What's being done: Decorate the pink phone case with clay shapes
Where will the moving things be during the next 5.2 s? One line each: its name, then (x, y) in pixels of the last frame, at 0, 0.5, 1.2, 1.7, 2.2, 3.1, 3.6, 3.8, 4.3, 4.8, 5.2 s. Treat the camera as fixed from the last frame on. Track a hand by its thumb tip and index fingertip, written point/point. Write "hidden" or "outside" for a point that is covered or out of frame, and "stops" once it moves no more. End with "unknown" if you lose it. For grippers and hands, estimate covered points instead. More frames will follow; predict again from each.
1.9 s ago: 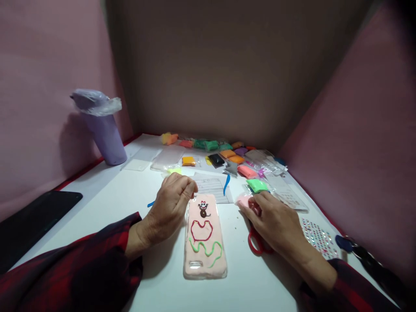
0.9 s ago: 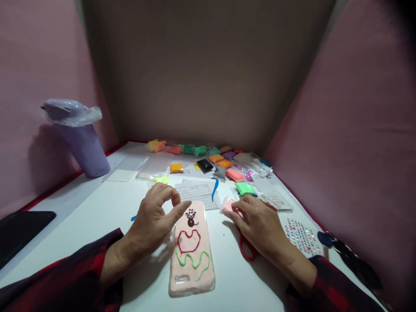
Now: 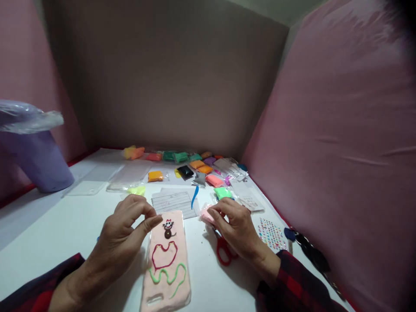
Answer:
clear plastic bag with label: (234, 173) (234, 173) (234, 173) (230, 169) (223, 167) (216, 246) (220, 247) (224, 255) (217, 259) (219, 284) (224, 291)
left hand: (159, 213)/(151, 224) (150, 205)/(149, 222) (150, 213)/(157, 213) (152, 213)/(161, 213) (156, 210)/(161, 214) (206, 237)/(204, 258) (193, 253)/(192, 278) (187, 292)/(207, 299) outside (190, 289)/(204, 299) outside
right hand: (212, 209)/(210, 217) (249, 175)/(249, 183) (234, 170)/(237, 168) (230, 169)/(232, 167) (228, 164)/(233, 176) (225, 237)/(234, 257) (237, 244)/(243, 259) (234, 248)/(242, 265) (233, 250)/(241, 272) (235, 267)/(250, 294) (229, 263)/(238, 283)

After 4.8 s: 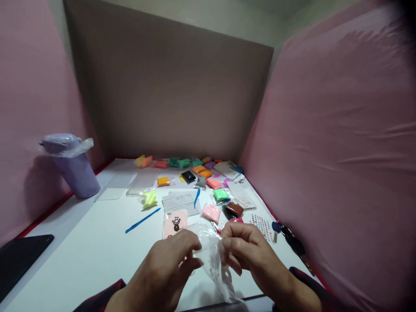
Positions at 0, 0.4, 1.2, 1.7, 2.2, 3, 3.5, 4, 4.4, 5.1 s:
clear plastic bag with label: (214, 258) (218, 264) (210, 229) (205, 229) (201, 221) (202, 206) (201, 211) (198, 204) (198, 215) (196, 219)
left hand: (194, 255)/(201, 259) (201, 268)/(202, 290) (189, 229)/(202, 232) (202, 233)/(192, 248) (202, 227)/(188, 243) (199, 216)/(198, 224) (200, 225)/(198, 232) (184, 205)/(191, 215) (199, 225)/(199, 231) (208, 228)/(205, 237)
right hand: (220, 242)/(228, 256) (217, 240)/(222, 251) (211, 224)/(209, 233) (206, 227)/(211, 240) (203, 214)/(213, 228) (210, 208)/(210, 221) (205, 213)/(207, 223) (206, 210)/(206, 225) (204, 213)/(205, 227) (202, 217)/(205, 230)

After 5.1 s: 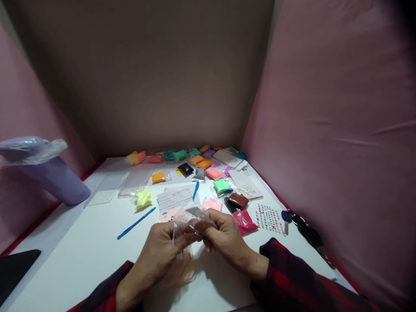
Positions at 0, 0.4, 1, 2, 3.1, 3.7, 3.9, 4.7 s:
clear plastic bag with label: (189, 222) (190, 215) (190, 215) (191, 217) (192, 216) (193, 219) (194, 220) (198, 217)
left hand: (203, 233)/(201, 243) (194, 226)/(192, 236) (191, 225)/(191, 237) (191, 225)/(188, 242) (191, 227)/(190, 240) (189, 226)/(184, 244) (189, 227)/(184, 243) (189, 229)/(187, 242)
right hand: (196, 220)/(201, 233) (197, 217)/(201, 230) (196, 217)/(200, 227) (194, 223)/(197, 235) (194, 222)/(197, 235) (190, 227)/(199, 235) (191, 229)/(198, 236) (197, 230)/(198, 242)

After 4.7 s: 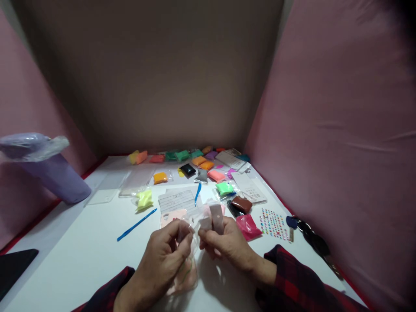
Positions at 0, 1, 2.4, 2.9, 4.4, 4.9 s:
clear plastic bag with label: (202, 221) (205, 206) (210, 232) (229, 190) hidden hidden
left hand: (193, 233)/(190, 247) (179, 221)/(181, 230) (197, 254)/(209, 259) (189, 258)/(204, 268) (143, 219)/(146, 226) (135, 212)/(135, 218)
right hand: (200, 234)/(201, 246) (202, 217)/(206, 233) (199, 233)/(195, 229) (221, 193)/(222, 196) (215, 186)/(216, 185) (212, 196)/(210, 197)

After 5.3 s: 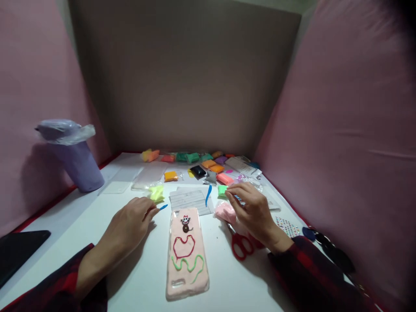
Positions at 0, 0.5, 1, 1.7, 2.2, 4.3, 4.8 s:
blue plastic sculpting knife: (208, 194) (205, 189) (203, 185) (213, 192) (229, 204) (214, 199) (214, 199)
left hand: (155, 209)/(153, 217) (163, 211)/(159, 220) (162, 212)/(159, 219) (166, 204)/(163, 210) (185, 206)/(185, 212) unknown
right hand: (229, 194)/(226, 197) (203, 194)/(206, 193) (201, 194)/(205, 187) (211, 197)/(208, 200) (220, 210)/(215, 206) unknown

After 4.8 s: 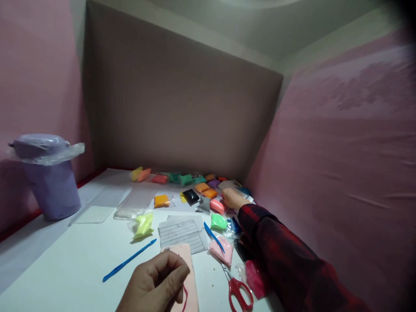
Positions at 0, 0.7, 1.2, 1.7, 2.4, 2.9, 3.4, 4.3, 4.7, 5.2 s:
thin metal needle: hidden (222, 216) (207, 268) (203, 278) (203, 276) (203, 270) (204, 270) (203, 272) (203, 275) (203, 278)
right hand: (220, 200)/(221, 194) (222, 205)/(224, 211) (212, 261)/(214, 267) (206, 276)/(208, 280) (206, 272)/(207, 277) (208, 259)/(211, 271) (208, 258)/(212, 271) (208, 262)/(212, 272) (207, 271)/(207, 279) (205, 275)/(206, 282)

